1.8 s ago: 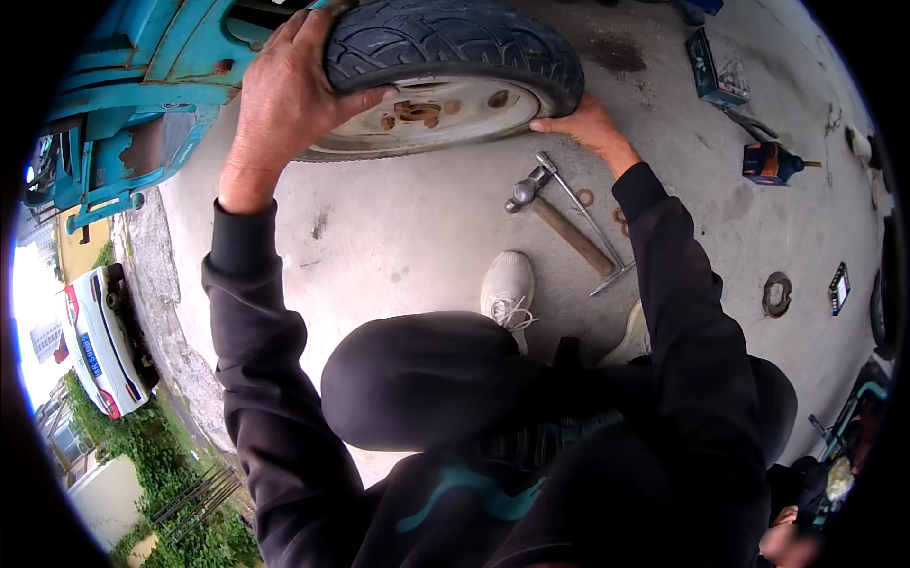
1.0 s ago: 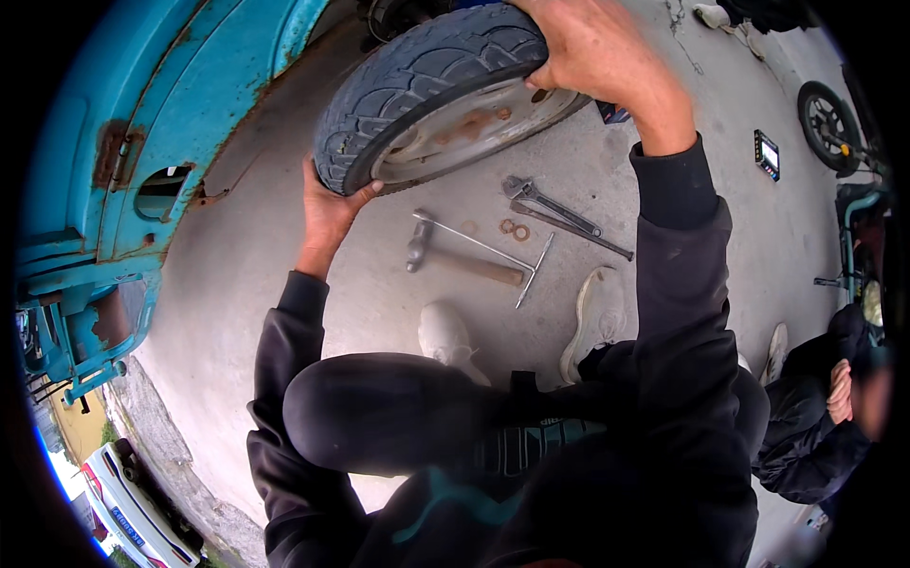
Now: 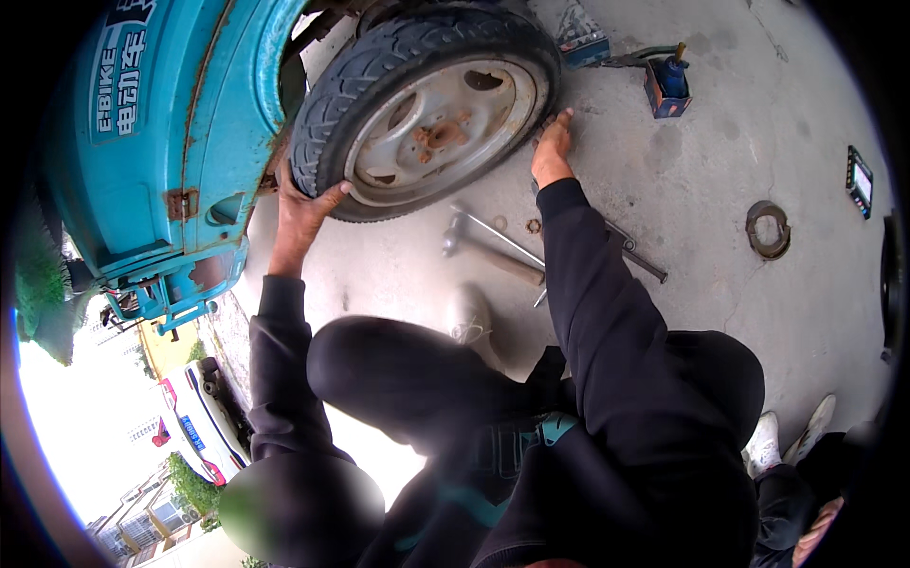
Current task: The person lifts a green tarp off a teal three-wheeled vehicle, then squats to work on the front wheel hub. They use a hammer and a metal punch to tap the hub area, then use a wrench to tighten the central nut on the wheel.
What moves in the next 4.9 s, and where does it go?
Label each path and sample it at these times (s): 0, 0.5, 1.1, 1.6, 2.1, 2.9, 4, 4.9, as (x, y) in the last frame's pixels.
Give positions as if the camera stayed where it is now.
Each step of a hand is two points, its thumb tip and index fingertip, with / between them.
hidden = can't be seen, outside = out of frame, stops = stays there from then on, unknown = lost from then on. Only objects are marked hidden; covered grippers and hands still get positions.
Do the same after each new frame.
wheel with black tire and rusty silver rim: (429, 121) (440, 166) (470, 111) (449, 88) (420, 56) (417, 55) (424, 55) (415, 50)
left hand: (349, 184)/(311, 144) (362, 243)/(313, 207) (365, 161)/(371, 149) (335, 146)/(355, 141) (326, 144)/(337, 136) (350, 141)/(336, 125) (368, 154)/(359, 137) (334, 139)/(321, 128)
right hand: (568, 107)/(550, 115) (554, 121)/(540, 112) (642, 89)/(621, 88) (611, 16)/(609, 30) outside outside outside outside

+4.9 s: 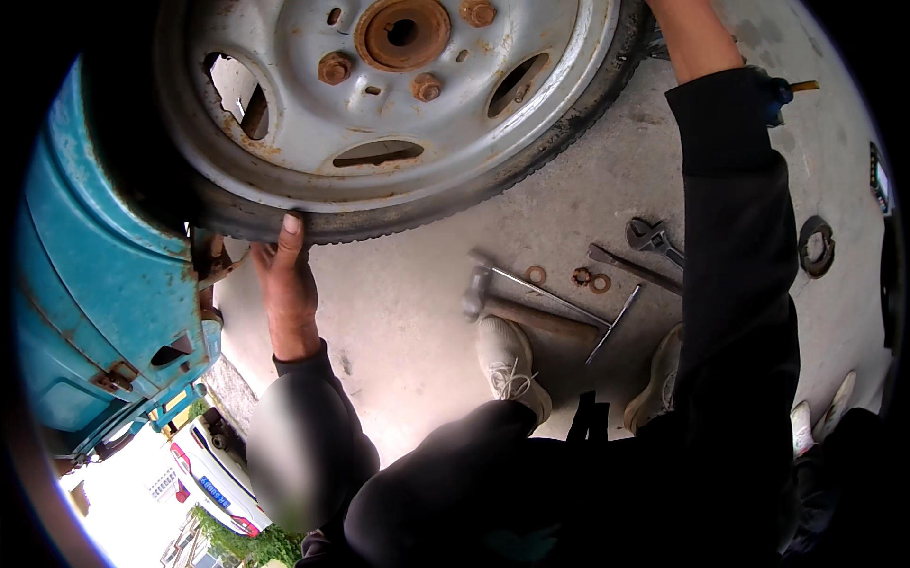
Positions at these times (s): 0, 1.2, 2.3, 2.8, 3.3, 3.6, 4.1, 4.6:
wheel with black tire and rusty silver rim: (401, 45) (391, 37) (389, 34) (404, 20) (372, 83) stops
left hand: (289, 219)/(266, 194) (296, 201)/(268, 175) (324, 182)/(308, 173) (326, 168)/(309, 152) unknown

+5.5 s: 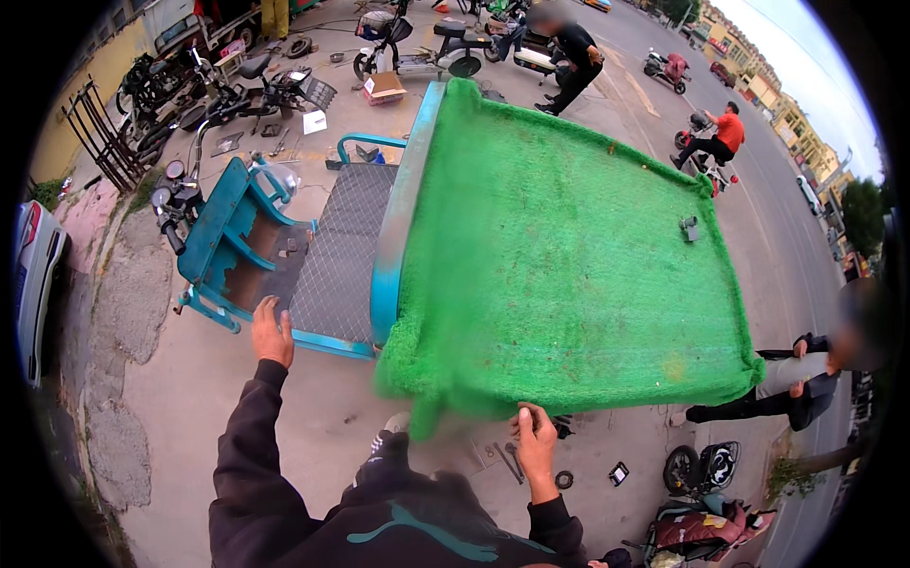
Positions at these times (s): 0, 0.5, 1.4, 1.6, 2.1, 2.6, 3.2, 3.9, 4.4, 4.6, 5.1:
left hand: (285, 311)/(277, 300) (346, 330)/(336, 336) (332, 314)/(325, 316) (332, 278)/(340, 286) (351, 220)/(374, 236) (392, 217)/(390, 237) (352, 240)/(359, 255) (347, 245)/(355, 260) (357, 244)/(367, 261) (346, 245)/(355, 261) (345, 248)/(353, 260)
right hand: (524, 411)/(521, 407) (507, 362)/(509, 371) (476, 348)/(474, 361) (477, 410)/(476, 423) outside outside (534, 555)/(528, 556) (518, 561)/(514, 563) (532, 549)/(527, 551) (514, 561)/(511, 562) (497, 561)/(494, 563)

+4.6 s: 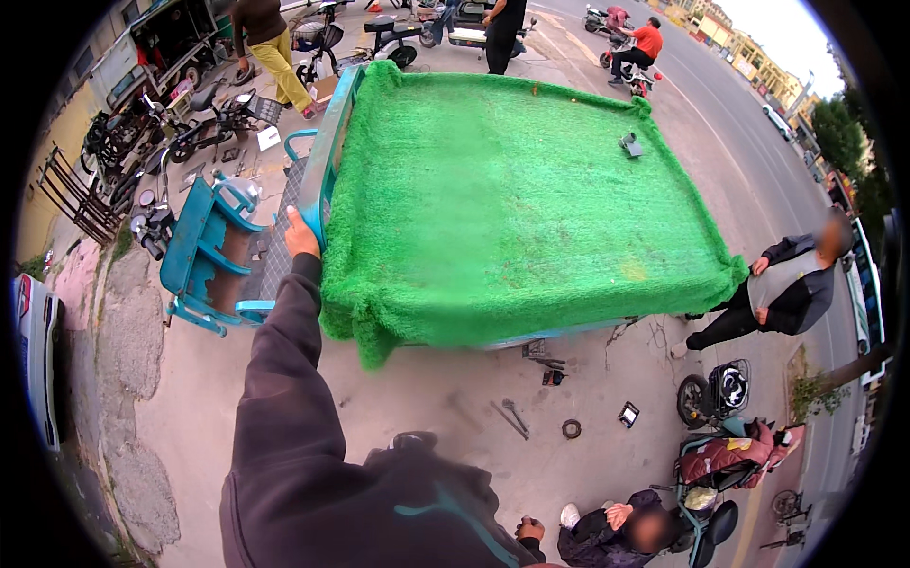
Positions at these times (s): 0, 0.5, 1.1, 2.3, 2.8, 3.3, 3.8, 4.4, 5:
left hand: (304, 203)/(319, 222) (306, 208)/(318, 223) (301, 206)/(318, 220) (305, 205)/(320, 223) (302, 205)/(314, 221) (290, 198)/(300, 214) (282, 192)/(280, 210) (510, 438)/(514, 424) (482, 447)/(481, 442)
right hand: (529, 518)/(526, 521) (515, 524)/(513, 527) (526, 516)/(523, 519) (523, 513)/(521, 516) (514, 517)/(512, 521) (525, 516)/(523, 520) (545, 511)/(541, 514) (544, 465)/(542, 470) (501, 433)/(504, 434)

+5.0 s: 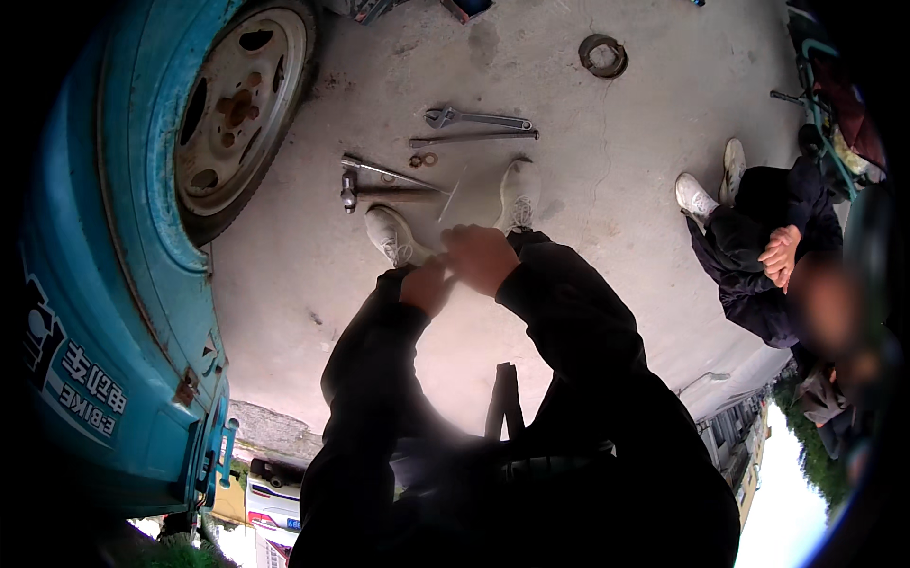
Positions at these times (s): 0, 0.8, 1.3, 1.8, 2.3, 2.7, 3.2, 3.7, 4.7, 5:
ball-peen hammer with wooden handle: (381, 193) (381, 193) (381, 193) (381, 193) (381, 193) (381, 193) (381, 193) (372, 186) (486, 155) (465, 181)
long steel punch: (473, 138) (473, 138) (473, 138) (473, 138) (473, 138) (474, 133) (426, 173) (372, 158) (355, 159) (345, 163)
left hand: (453, 278)/(445, 261) (370, 101)/(365, 98) (362, 134)/(354, 123) (428, 102)/(419, 90) (354, 94)/(347, 85) (373, 124)/(370, 112) (412, 145)/(423, 126) (375, 152)/(353, 138) (389, 141)/(364, 130) (373, 133)/(345, 129)
right hand: (446, 257)/(454, 247) (373, 80)/(379, 72) (398, 141)/(403, 131) (430, 172)/(433, 163) (411, 169)/(420, 162) (476, 136)/(478, 128) (419, 150)/(426, 145) (397, 193)/(395, 179) (479, 130)/(476, 127) (458, 171)/(444, 144)

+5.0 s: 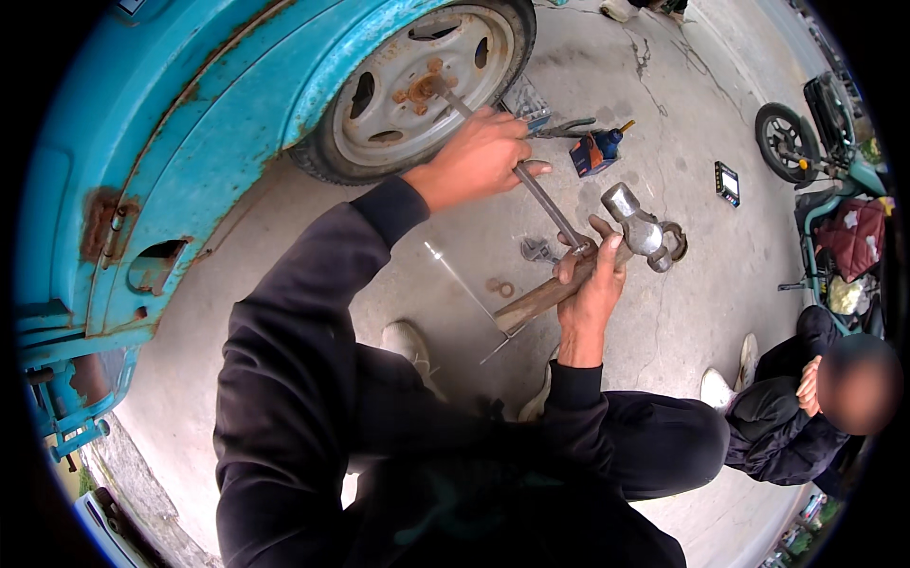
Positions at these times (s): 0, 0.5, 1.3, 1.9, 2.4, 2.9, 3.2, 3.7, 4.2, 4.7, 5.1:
ball-peen hammer with wooden handle: (594, 266) (579, 253) (595, 296) (553, 285) (439, 308) (441, 337) (441, 337) (441, 337) (441, 337) (441, 337) hidden
long steel punch: (518, 170) (501, 165) (519, 156) (533, 158) (504, 231) (418, 251) (412, 258) (441, 278) (391, 252) stops
rusty flat washer: (457, 285) (457, 285) (457, 285) (457, 285) (457, 285) (457, 285) (457, 285) (452, 271) (448, 255) (443, 237) (424, 139)
rusty flat washer: (506, 290) (506, 290) (506, 290) (506, 290) (506, 290) (506, 290) (504, 280) (491, 256) (476, 228) (469, 203) (440, 130)
left hand: (541, 173)/(512, 160) (526, 173)/(491, 166) (557, 182)/(514, 175) (544, 181)/(511, 177) (503, 243)/(478, 225) (424, 264)/(407, 253) (431, 292)/(419, 274) (452, 298)/(444, 286) (446, 292)/(444, 286) (442, 245)/(436, 243) (417, 141)/(418, 141)
right hand: (613, 232)/(590, 220) (574, 228)/(558, 224) (572, 266)/(563, 287) (543, 261)/(541, 275) (436, 324)/(448, 319) (471, 307)/(478, 299) (505, 292)/(504, 279) (505, 290)/(510, 286) (477, 224)/(476, 223) (468, 198)/(464, 198) (441, 125)/(427, 125)

